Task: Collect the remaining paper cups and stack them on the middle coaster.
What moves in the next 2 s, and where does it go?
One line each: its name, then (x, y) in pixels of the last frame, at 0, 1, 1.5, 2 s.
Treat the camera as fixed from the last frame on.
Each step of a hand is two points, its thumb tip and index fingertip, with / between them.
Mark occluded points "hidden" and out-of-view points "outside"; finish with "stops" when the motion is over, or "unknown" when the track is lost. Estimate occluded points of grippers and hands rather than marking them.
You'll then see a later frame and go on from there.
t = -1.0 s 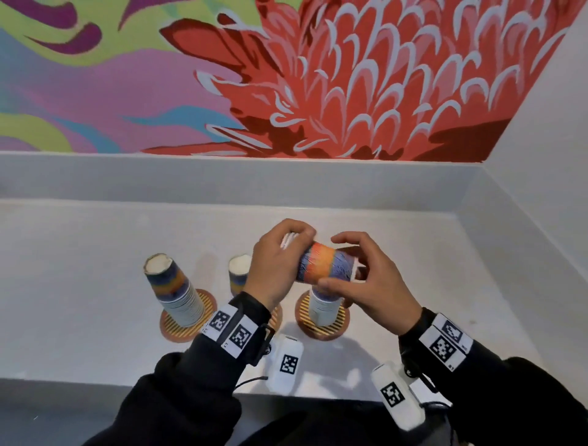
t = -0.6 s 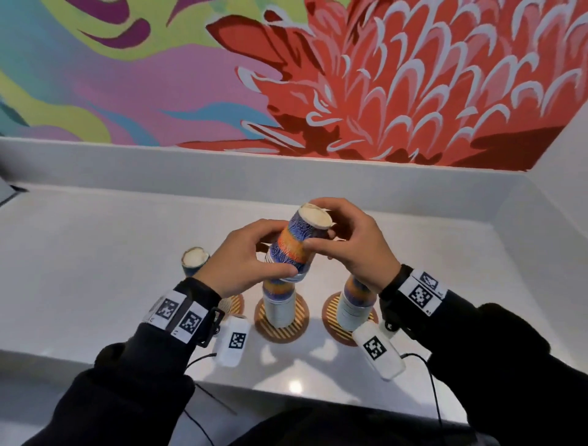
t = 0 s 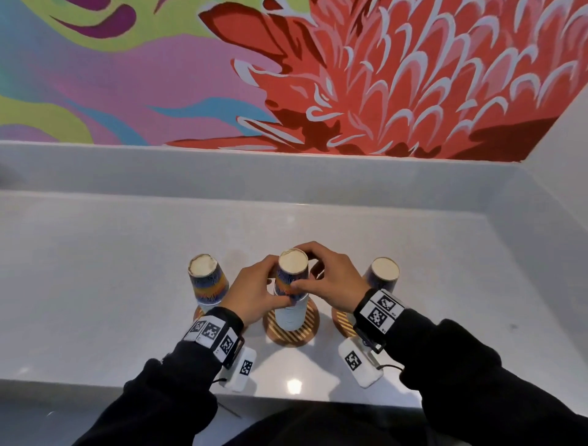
bunch of blue and orange paper cups: (291, 274) (331, 253) stops
left hand: (295, 302)/(288, 261) (276, 334)/(273, 309) (315, 311)/(313, 296) (335, 301)/(329, 289)
right hand: (291, 286)/(293, 253) (311, 345)/(311, 311) (344, 326)/(347, 300) (359, 318)/(362, 291)

